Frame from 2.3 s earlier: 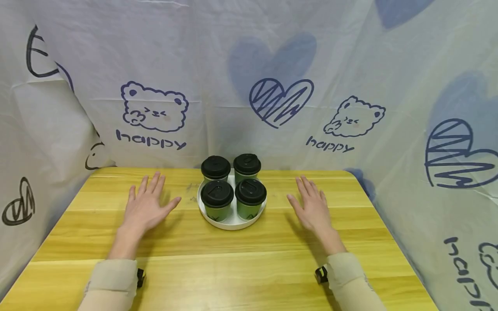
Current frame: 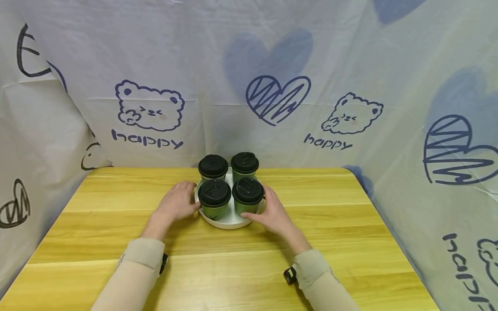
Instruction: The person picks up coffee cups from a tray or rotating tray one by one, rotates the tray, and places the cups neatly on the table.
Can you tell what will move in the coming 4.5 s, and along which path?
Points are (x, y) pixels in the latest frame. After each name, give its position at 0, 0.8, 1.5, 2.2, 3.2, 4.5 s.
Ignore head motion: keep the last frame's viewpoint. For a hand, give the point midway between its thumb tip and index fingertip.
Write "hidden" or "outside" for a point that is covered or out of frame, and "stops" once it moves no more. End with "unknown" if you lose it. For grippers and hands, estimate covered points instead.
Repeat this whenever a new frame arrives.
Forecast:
green coffee cup with black lid: (247, 198) (247, 198) (247, 199) (250, 195) (270, 182) (299, 170)
right hand: (248, 196) (247, 196) (247, 197) (249, 194) (267, 183) (295, 171)

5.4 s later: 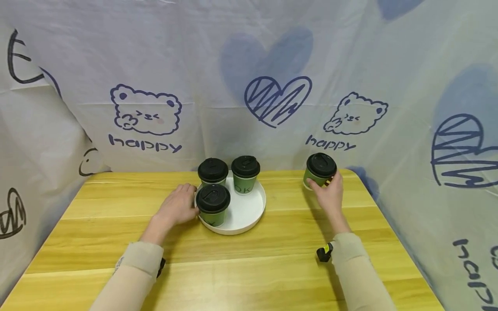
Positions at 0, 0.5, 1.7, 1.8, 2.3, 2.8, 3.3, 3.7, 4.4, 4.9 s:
green coffee cup with black lid: (319, 172) (326, 171) (337, 175) stops
right hand: (314, 173) (321, 172) (331, 175) (331, 176) (331, 176) (337, 175) (337, 167) (331, 163) (304, 167) (281, 174)

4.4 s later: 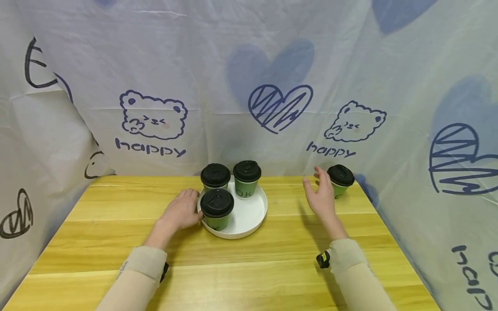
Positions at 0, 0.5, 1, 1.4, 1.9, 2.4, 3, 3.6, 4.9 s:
left hand: (202, 202) (201, 202) (201, 202) (202, 203) (201, 200) (194, 189) (195, 197) (199, 201) (198, 196)
right hand: (305, 172) (282, 179) (268, 185) (263, 191) (262, 193) stops

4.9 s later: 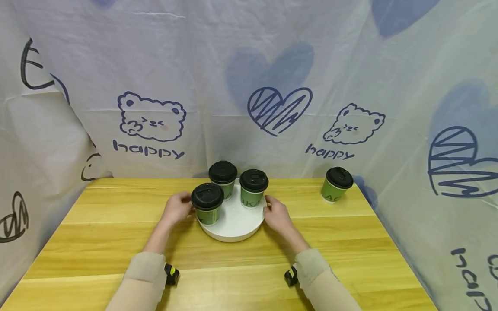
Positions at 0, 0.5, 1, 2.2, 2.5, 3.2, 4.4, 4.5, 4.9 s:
left hand: (197, 198) (196, 203) (196, 203) (197, 204) (198, 208) (199, 206) stops

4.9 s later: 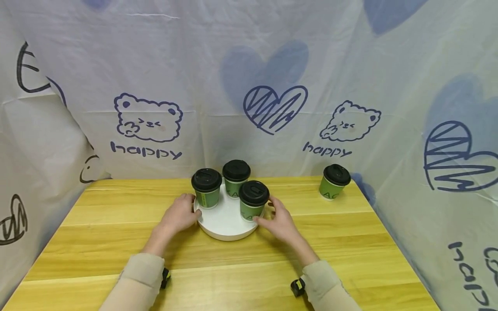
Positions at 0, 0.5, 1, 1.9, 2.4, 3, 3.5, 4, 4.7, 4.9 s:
green coffee cup with black lid: (253, 200) (253, 199) (254, 199) (254, 200) (256, 201) (260, 197) (268, 193) (279, 191) (292, 189) (297, 188)
right hand: (259, 203) (257, 198) (254, 198) (252, 198) (253, 198) (256, 195) (264, 191) (274, 189) (287, 189) (291, 188)

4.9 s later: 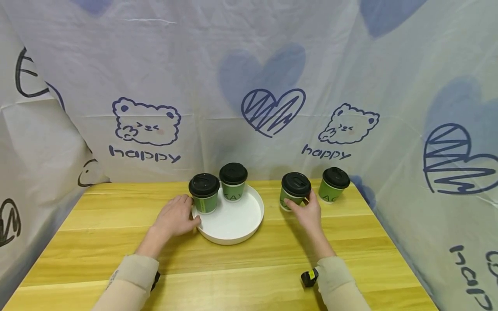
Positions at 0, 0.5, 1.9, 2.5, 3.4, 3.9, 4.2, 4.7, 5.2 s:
green coffee cup with black lid: (295, 191) (302, 190) (306, 184) stops
right hand: (290, 190) (297, 189) (301, 184) (304, 188) (300, 188) (278, 192) (267, 197) (261, 202) (260, 204)

